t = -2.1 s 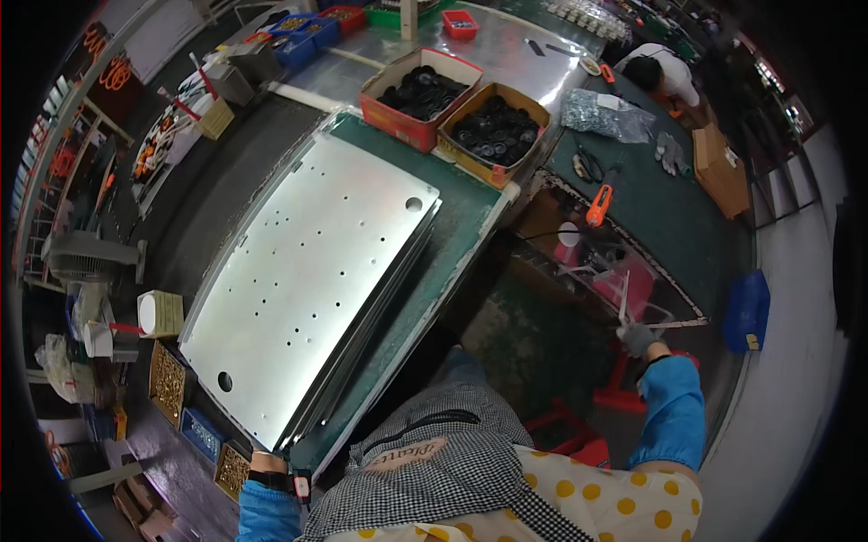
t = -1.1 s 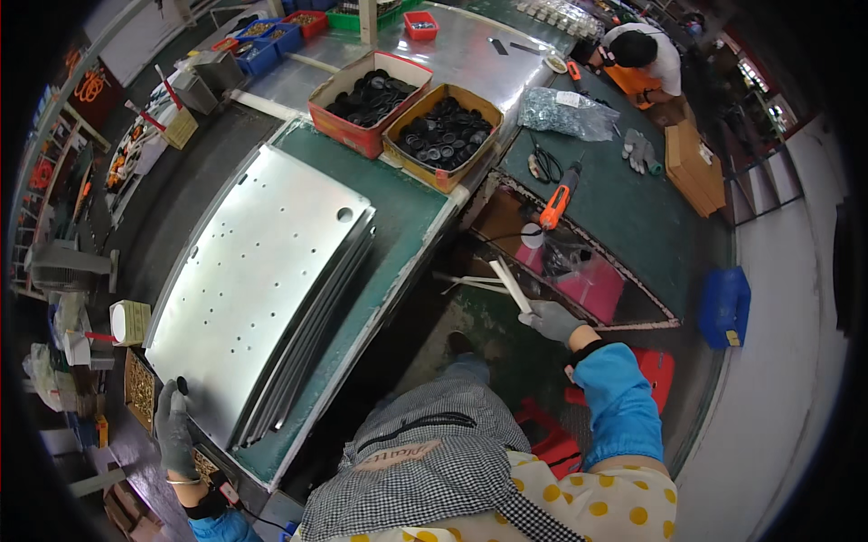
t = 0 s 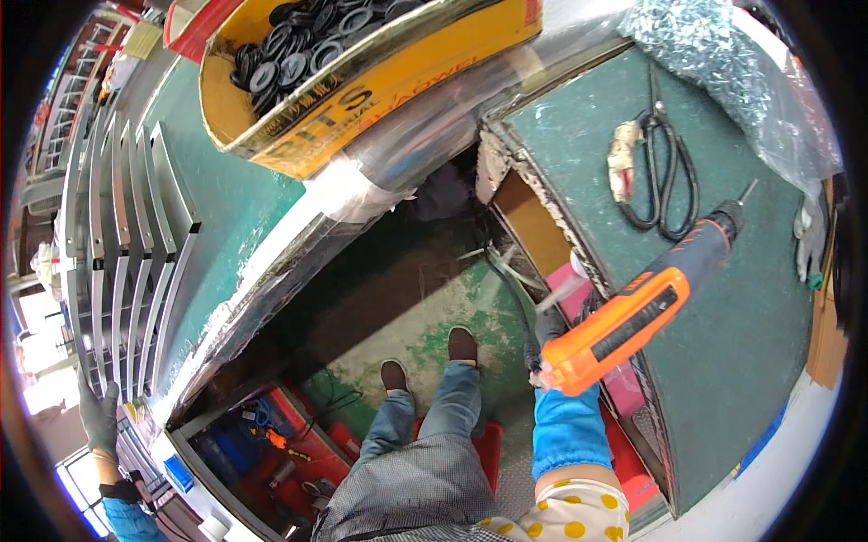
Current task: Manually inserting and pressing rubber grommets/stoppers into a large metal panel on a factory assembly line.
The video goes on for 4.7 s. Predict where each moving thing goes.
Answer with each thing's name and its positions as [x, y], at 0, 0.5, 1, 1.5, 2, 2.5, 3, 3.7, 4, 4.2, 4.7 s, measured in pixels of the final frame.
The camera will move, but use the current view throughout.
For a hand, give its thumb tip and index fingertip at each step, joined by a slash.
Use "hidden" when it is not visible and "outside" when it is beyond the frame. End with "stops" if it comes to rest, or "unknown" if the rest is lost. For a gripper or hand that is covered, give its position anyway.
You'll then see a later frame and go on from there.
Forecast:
perforated silver metal panel: [81, 244] [81, 244] [81, 244] [92, 277] [78, 269] [90, 236] [134, 238] [242, 177] [160, 222] [152, 231] [131, 235]
left hand: [108, 386]/[84, 356] [107, 388]/[87, 357] [125, 386]/[95, 358] [96, 399]/[83, 387] [70, 356]/[61, 339] [44, 345]/[55, 327] [72, 350]/[79, 344] [83, 375]/[84, 361] [72, 352]/[79, 338] [79, 350]/[87, 340] [80, 363]/[80, 341]
right hand: [529, 309]/[534, 301] [532, 316]/[539, 316] [498, 361]/[509, 343] [106, 352]/[83, 327] unknown

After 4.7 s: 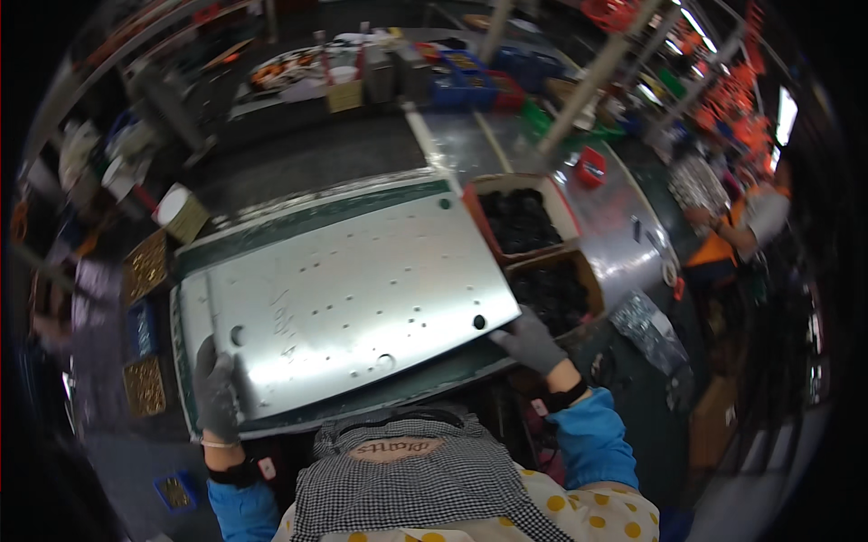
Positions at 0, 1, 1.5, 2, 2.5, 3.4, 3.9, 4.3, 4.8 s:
perforated silver metal panel: [359, 298] [357, 293] [354, 277] [373, 278] [359, 280] [354, 287] [335, 302] [306, 314] [306, 314]
large black rubber grommet: hidden hidden [490, 202] [373, 250] [255, 306] [257, 321] [261, 197] [298, 101] [183, 163]
left hand: [225, 358]/[227, 335] [226, 347]/[229, 329] [223, 329]/[234, 333] [229, 338]/[236, 326] [246, 339]/[246, 339] [250, 334]/[252, 343] [235, 333]/[247, 341] [230, 372]/[261, 327] [263, 361]/[293, 359]
right hand: [494, 335]/[498, 311] [493, 250]/[496, 240] [489, 218]/[492, 203] [235, 303]/[237, 297] [249, 299]/[259, 293] [256, 313]/[265, 305] [266, 194]/[257, 212] [310, 100]/[296, 113] [189, 154]/[204, 147]

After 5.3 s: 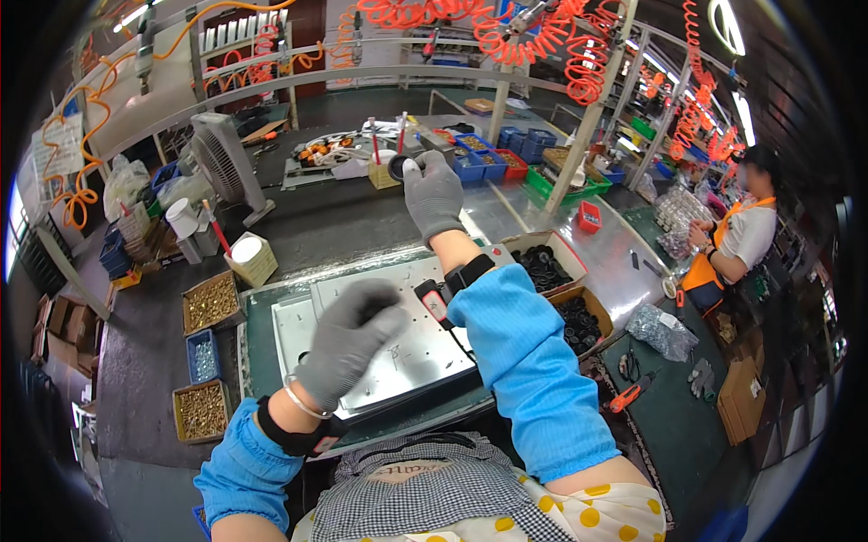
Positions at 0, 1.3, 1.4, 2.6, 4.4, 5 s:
large black rubber grommet: [399, 167] [342, 339] [343, 339] [346, 345] [328, 330] [328, 330]
left hand: [398, 321]/[392, 294] [345, 359]/[346, 365] [345, 358]/[346, 366] [349, 354]/[344, 370] [310, 365]/[308, 352] [308, 359]/[308, 347]
right hand: [412, 162]/[420, 166] [347, 332]/[352, 327] [348, 333]/[353, 327] [355, 349]/[350, 331] [558, 328]/[559, 316] [567, 319]/[572, 307]

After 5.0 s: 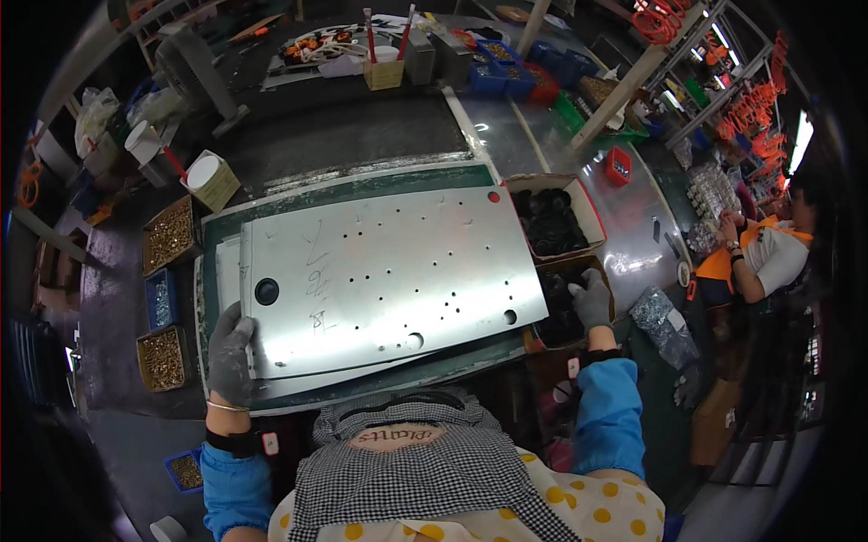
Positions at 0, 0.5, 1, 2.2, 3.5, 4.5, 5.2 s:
small black rubber grommet: hidden [458, 259] [456, 260] [456, 260] [466, 256] [495, 195] [495, 194]
right hand: [570, 290]/[579, 276] [456, 268]/[465, 252] [423, 330]/[426, 324] [418, 357]/[416, 332] [462, 257]/[473, 252] [493, 193]/[500, 194] [491, 201]/[493, 192]

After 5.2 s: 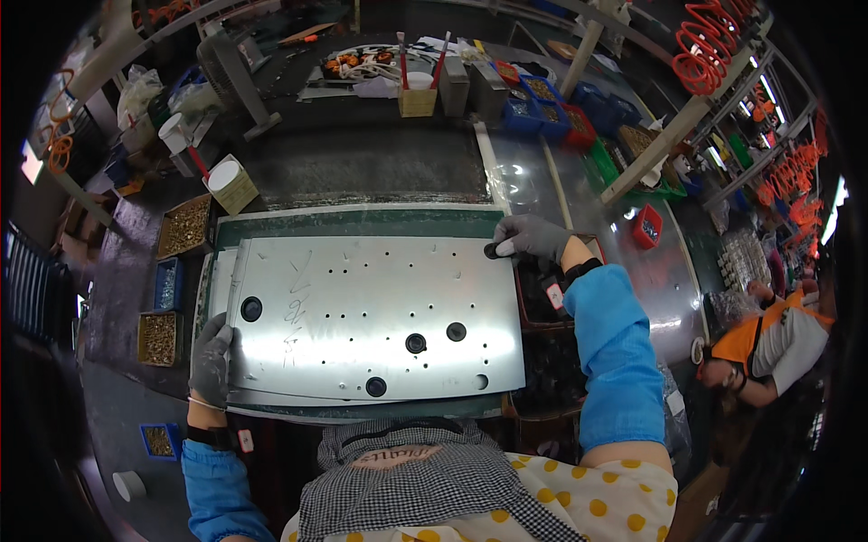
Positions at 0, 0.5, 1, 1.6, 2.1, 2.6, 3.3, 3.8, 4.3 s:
perforated silver metal panel: [377, 316] [374, 316] [375, 314] [376, 319] [374, 318] [380, 306] [375, 297] [381, 299] [386, 297]
small black rubber grommet: [456, 331] [456, 331] [458, 338] [482, 373] [482, 368] [482, 363] [493, 354] stops
right hand: [493, 254]/[498, 244] [490, 248]/[499, 241] [451, 348]/[462, 327] [484, 372]/[492, 367] [488, 369]/[496, 370] [482, 371]/[493, 351] [435, 321]/[437, 300] [543, 360]/[553, 354] [516, 347]/[535, 309]

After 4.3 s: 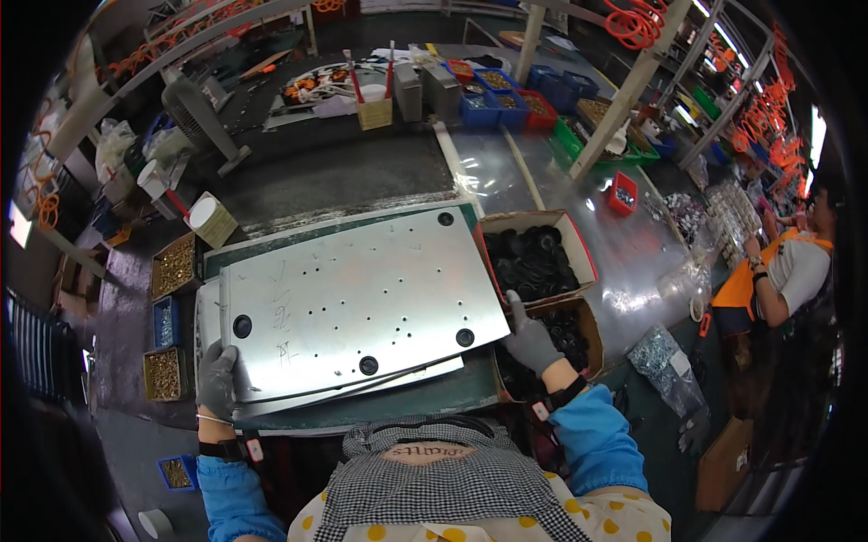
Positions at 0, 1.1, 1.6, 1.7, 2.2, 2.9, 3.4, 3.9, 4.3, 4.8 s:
perforated silver metal panel: [364, 301] [342, 307] [376, 303] [383, 300] [410, 296] [392, 305] [390, 313] [385, 302] [390, 288] [430, 269]
left hand: [232, 350]/[238, 340] [244, 343]/[245, 335] [240, 354]/[248, 336] [240, 350]/[249, 328] [253, 329]/[264, 311] [248, 366]/[264, 341] [255, 379]/[270, 357] [257, 383]/[269, 351] [274, 359]/[280, 335] [304, 329]/[318, 304]
right hand: [501, 332]/[514, 292] [481, 279]/[467, 273] [492, 296]/[478, 279] [499, 296]/[484, 274] [533, 301]/[515, 278] [528, 283]/[506, 269] [535, 275]/[512, 270] [543, 269]/[519, 269] [558, 287]/[542, 273] [526, 289]/[503, 270]

